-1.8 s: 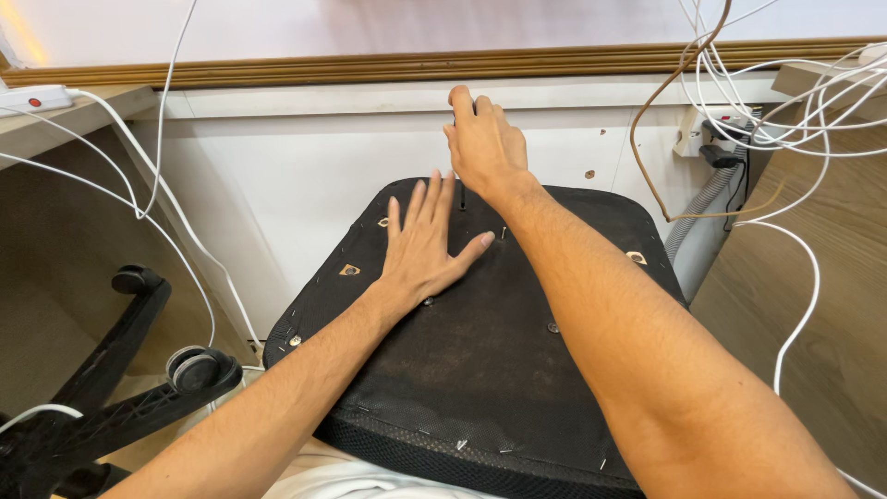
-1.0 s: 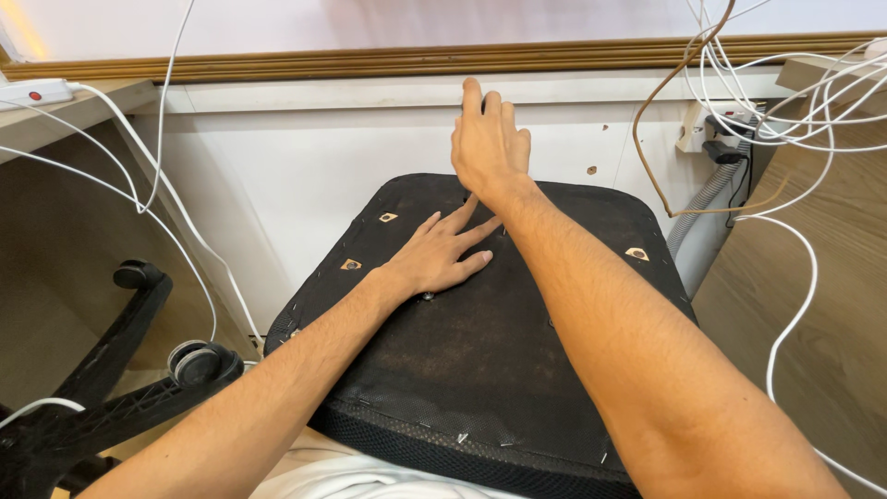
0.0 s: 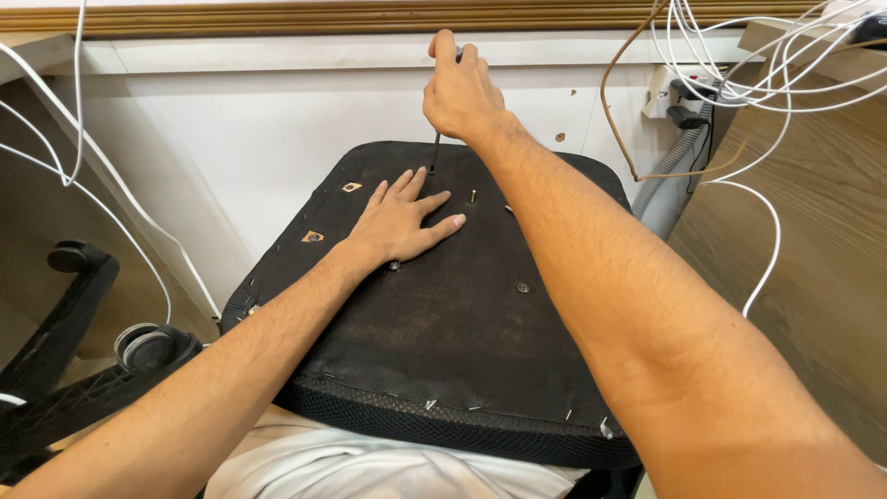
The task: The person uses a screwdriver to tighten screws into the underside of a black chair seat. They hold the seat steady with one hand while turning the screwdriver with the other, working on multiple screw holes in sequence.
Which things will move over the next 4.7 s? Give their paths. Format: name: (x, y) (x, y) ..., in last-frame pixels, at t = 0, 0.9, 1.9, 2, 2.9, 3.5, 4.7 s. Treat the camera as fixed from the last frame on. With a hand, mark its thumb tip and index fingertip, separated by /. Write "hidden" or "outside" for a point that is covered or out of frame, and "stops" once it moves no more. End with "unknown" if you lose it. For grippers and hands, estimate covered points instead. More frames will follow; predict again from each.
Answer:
left hand: (461, 224)/(443, 190) (460, 220)/(446, 182) (467, 222)/(440, 153) (464, 227)/(441, 162) (461, 227)/(444, 196) stops
right hand: (430, 83)/(438, 53) (429, 95)/(426, 45) (412, 94)/(411, 46) (414, 94)/(414, 58) (437, 78)/(447, 46) (442, 85)/(447, 40) (414, 92)/(422, 52)

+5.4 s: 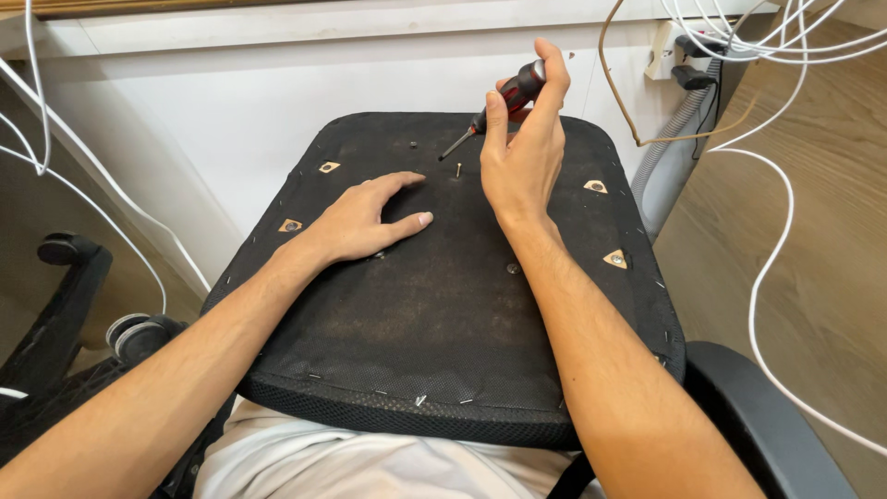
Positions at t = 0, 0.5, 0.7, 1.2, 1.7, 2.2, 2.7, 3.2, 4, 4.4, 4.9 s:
red and black screwdriver: (496, 105) (530, 118) (530, 120) (529, 120) (533, 123) (514, 131) (509, 129) (496, 116) (500, 120) (486, 114) (474, 108)
small metal screw: (459, 171) (459, 171) (464, 159) (452, 168) (455, 156) (435, 160) (427, 161) (441, 165) stops
left hand: (423, 219)/(414, 182) (454, 175)/(440, 151) (449, 165)/(445, 158) (453, 176)/(443, 176) (435, 153)/(436, 138) (413, 154)/(421, 152) (409, 157)/(415, 153) (427, 173)/(425, 166) stops
right hand: (492, 95)/(539, 46) (539, 102)/(591, 67) (540, 103)/(593, 73) (552, 99)/(602, 76) (559, 99)/(609, 80) (530, 108)/(574, 84) (526, 107)/(573, 82) (505, 98)/(554, 59) (511, 98)/(562, 61) (484, 99)/(531, 56) (462, 95)/(510, 48)

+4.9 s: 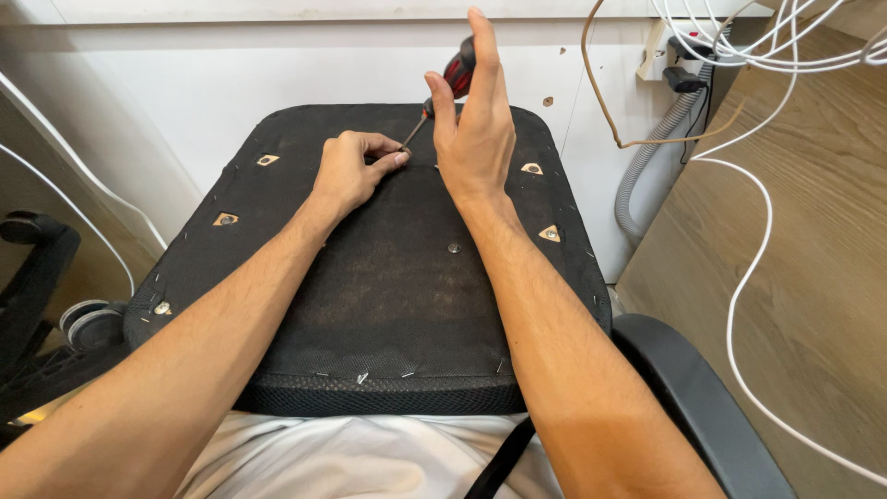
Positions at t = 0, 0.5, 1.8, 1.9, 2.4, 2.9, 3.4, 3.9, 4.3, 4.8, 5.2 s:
red and black screwdriver: (443, 91) (404, 70) (434, 87) (435, 87) (425, 85) (420, 84) (429, 87) (449, 89) stops
small metal screw: (403, 151) (403, 151) (398, 152) (399, 155) (403, 158) (402, 156) (405, 160) (405, 155) (403, 165) stops
right hand: (432, 77)/(481, 25) (387, 61)/(405, 6) (444, 63)/(479, 22) (441, 60)/(482, 22) (417, 68)/(449, 25) (411, 76)/(439, 34) (412, 73)/(448, 27) (449, 67)/(484, 37) (454, 70)/(492, 35) (446, 76)/(496, 34) (444, 74)/(493, 22)

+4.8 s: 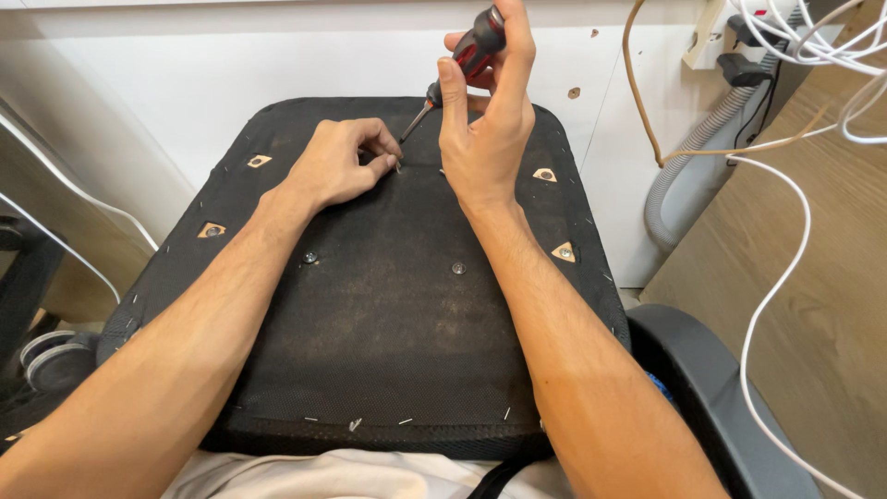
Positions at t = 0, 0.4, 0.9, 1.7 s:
left hand: (389, 160)/(392, 153) (400, 170)/(393, 162) (383, 169)/(372, 166) (398, 162)/(403, 150)

